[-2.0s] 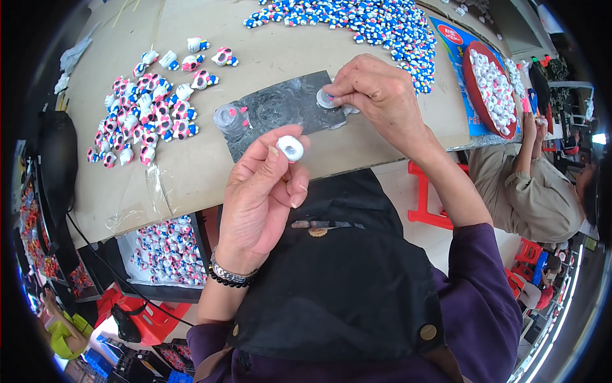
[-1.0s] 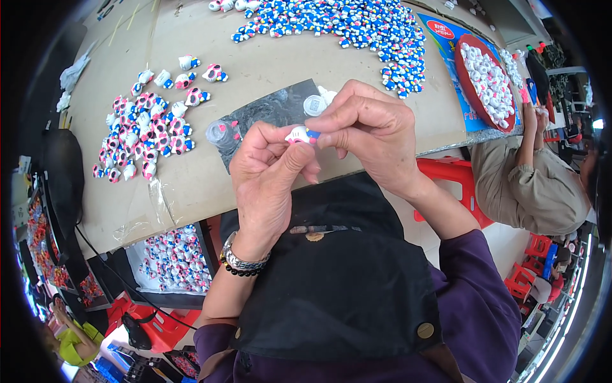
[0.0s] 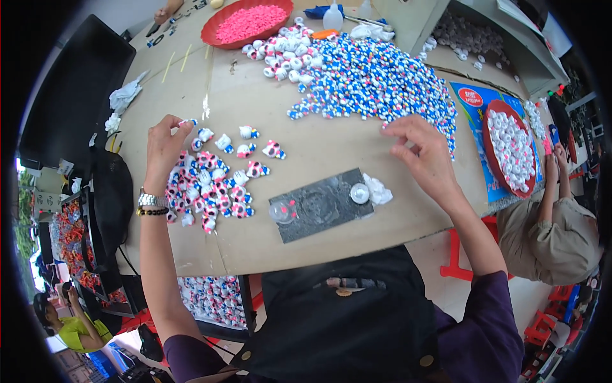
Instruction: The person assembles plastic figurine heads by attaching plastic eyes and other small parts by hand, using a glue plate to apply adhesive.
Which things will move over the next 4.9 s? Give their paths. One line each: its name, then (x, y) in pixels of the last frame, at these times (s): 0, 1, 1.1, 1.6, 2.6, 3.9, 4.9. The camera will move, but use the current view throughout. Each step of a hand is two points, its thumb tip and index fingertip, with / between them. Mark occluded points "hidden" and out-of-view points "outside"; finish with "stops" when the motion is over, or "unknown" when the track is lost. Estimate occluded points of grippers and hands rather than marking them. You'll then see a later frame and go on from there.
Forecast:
handful of white figurine heads: hidden (275, 64) (275, 64) (277, 78) (240, 153) (330, 252) (329, 261)
blue figurine body: hidden (386, 127) (386, 127) (393, 132) (410, 144) (389, 186) (378, 192)
left hand: (187, 124)/(180, 126) (287, 69)/(275, 55) (289, 73)/(279, 61) (290, 87)/(283, 73) (217, 119)/(246, 111) (296, 211)/(343, 213) (316, 226)/(340, 209)
right hand: (397, 149)/(388, 130) (407, 137)/(399, 126) (403, 137)/(399, 129) (395, 150)/(387, 138) (413, 147)/(403, 136) (391, 194)/(381, 180) (380, 196)/(376, 186)

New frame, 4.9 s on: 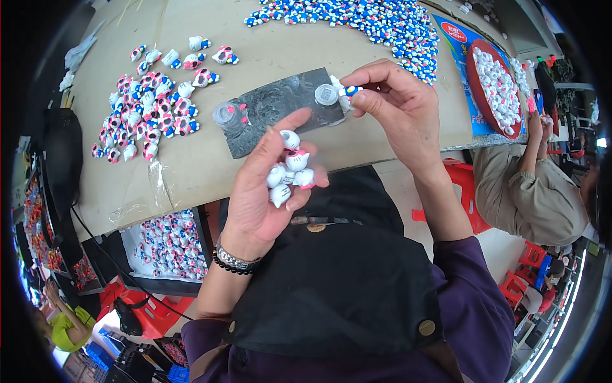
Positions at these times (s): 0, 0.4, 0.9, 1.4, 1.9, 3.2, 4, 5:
handful of white figurine heads: (288, 170) (285, 172) (287, 174) (306, 155) (317, 162) (214, 178) (281, 179) (286, 172)
blue figurine body: (350, 91) (332, 92) (330, 93) (333, 94) (320, 134) hidden hidden hidden
blue figurine body: hidden hidden hidden hidden hidden (371, 68) (328, 94) (316, 119)
left hand: (271, 131)/(302, 115) (267, 137)/(301, 119) (271, 136)/(301, 126) (291, 118)/(310, 112) (315, 136)/(314, 129) (194, 144)/(227, 108) (266, 143)/(299, 137) (276, 131)/(297, 109)
right hand: (353, 93)/(347, 81) (346, 90)/(338, 82) (342, 92)/(339, 86) (339, 93)/(332, 88) (325, 140)/(322, 128) (377, 71)/(372, 64) (343, 95)/(335, 89) (324, 114)/(319, 105)

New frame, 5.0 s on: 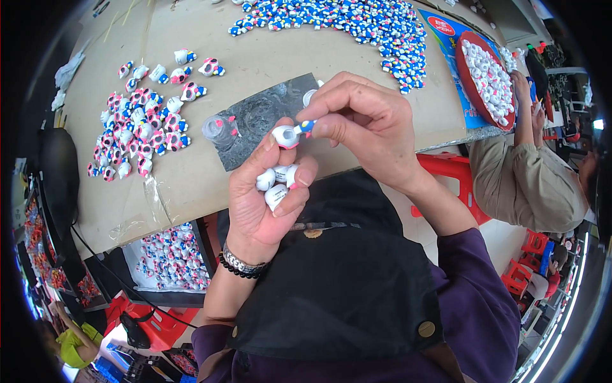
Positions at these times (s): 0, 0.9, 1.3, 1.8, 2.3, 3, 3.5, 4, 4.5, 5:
handful of white figurine heads: (277, 184) (258, 197) (107, 168) (99, 163) (229, 187) (276, 191) (278, 195) (291, 181) (265, 171) (179, 166)
blue figurine body: (304, 127) (266, 151) hidden hidden hidden hidden hidden hidden hidden hidden
blue figurine body: hidden hidden (378, 63) (367, 68) (351, 75) (314, 99) (318, 101) (304, 127) (303, 148) (198, 122)
left hand: (266, 142)/(285, 117) (233, 152)/(252, 131) (97, 143)/(102, 136) (81, 146)/(94, 124) (185, 159)/(216, 149) (258, 163)/(287, 145) (253, 157)/(283, 151) (273, 139)/(292, 127) (292, 154)/(290, 138) (182, 132)/(179, 118)
right hand: (312, 122)/(306, 113) (293, 138)/(284, 122) (385, 67)/(386, 61) (373, 65)/(366, 57) (359, 73)/(345, 63) (327, 97)/(322, 89) (329, 98)/(325, 92) (315, 124)/(308, 113) (307, 146)/(308, 144) (356, 73)/(352, 53)

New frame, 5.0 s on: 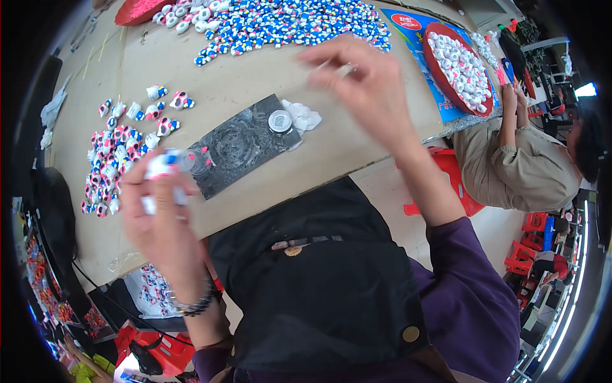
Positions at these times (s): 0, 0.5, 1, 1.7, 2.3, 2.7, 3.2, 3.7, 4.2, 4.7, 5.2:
handful of white figurine heads: (161, 201) (85, 178) (196, 199) (247, 206) (256, 189) (266, 185) (246, 181) (256, 185) (267, 189) (279, 193) (269, 196)
blue figurine body: hidden (344, 62) (320, 66) (280, 117) (283, 105) (270, 139) (271, 155) (99, 168) hidden hidden hidden
blue figurine body: hidden hidden hidden hidden hidden hidden hidden (367, 90) (367, 88) (291, 143) (274, 153)
left hand: (158, 170)/(155, 156) (87, 160)/(86, 156) (165, 181)/(190, 152) (213, 170)/(253, 151) (232, 151)/(252, 139) (250, 154)/(258, 141) (264, 165)/(256, 157) (102, 170)/(98, 165) (80, 169)/(76, 167) (269, 152)/(287, 155) (261, 155)/(280, 153)
right hand: (314, 87)/(307, 68) (349, 64)/(341, 61) (325, 66)/(323, 61) (288, 112)/(285, 107) (286, 99)/(280, 100) (275, 130)/(267, 131) (270, 152)/(264, 151) (376, 95)/(376, 83) (371, 92)/(365, 82) (296, 150)/(285, 129) (280, 160)/(272, 140)

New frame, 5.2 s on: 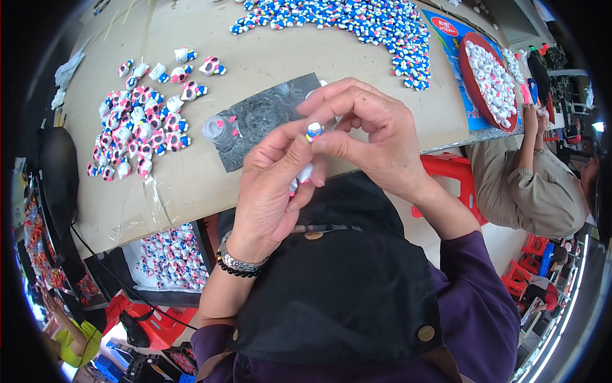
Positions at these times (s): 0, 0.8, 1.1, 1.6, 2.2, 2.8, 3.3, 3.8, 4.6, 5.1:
handful of white figurine heads: (301, 176) (292, 181) (285, 181) (275, 196) (284, 185) (191, 190) (137, 194) hidden hidden hidden
blue figurine body: (314, 132) (325, 100) (319, 100) (323, 92) (318, 122) (309, 140) (122, 138) hidden hidden hidden
blue figurine body: hidden hidden hidden hidden hidden hidden (401, 70) (398, 64) (323, 156) (324, 154)
left hand: (301, 132)/(318, 133) (293, 141)/(307, 140) (284, 159)/(299, 140) (280, 151)/(296, 127) (286, 147)/(291, 115) (304, 155)/(296, 124) (112, 159)/(111, 136) (100, 179)/(101, 176) (311, 158)/(305, 162) (313, 157)/(308, 154)
right hand: (318, 140)/(314, 118) (338, 101)/(335, 95) (337, 94)/(328, 90) (337, 87)/(333, 82) (328, 121)/(328, 114) (315, 140)/(319, 137) (409, 74)/(397, 60) (399, 67)/(394, 60) (327, 167)/(328, 150) (332, 152)/(327, 144)

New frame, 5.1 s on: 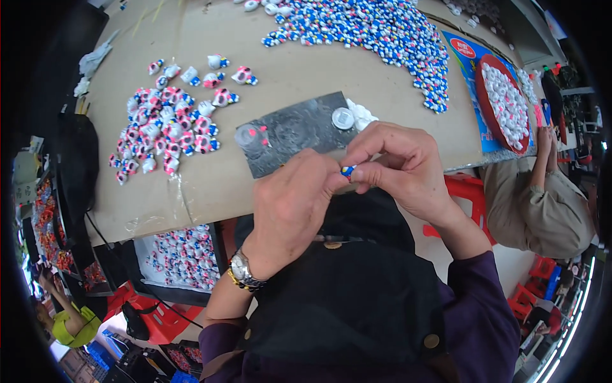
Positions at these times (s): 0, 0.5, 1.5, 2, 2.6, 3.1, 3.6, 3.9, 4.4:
handful of white figurine heads: hidden (315, 173) (319, 164) (325, 160) (324, 157) (322, 163) (154, 138) hidden hidden
blue figurine body: (348, 171) (347, 119) (358, 110) (353, 119) (338, 149) (335, 163) (160, 133) (114, 135) hidden
left hand: (337, 173)/(334, 170) (314, 180)/(320, 156) (316, 166)/(330, 144) (309, 152)/(322, 137) (314, 159)/(324, 134) (325, 166)/(325, 143) (156, 141)/(149, 126) (107, 136)/(107, 130) (211, 29)/(201, 4)
right hand: (356, 169)/(351, 162) (364, 114)/(355, 113) (366, 109)/(362, 102) (362, 122)/(357, 112) (349, 147)/(347, 141) (343, 159)/(342, 157) (383, 101)/(375, 69) (402, 86)/(400, 70) (398, 78)/(395, 73)

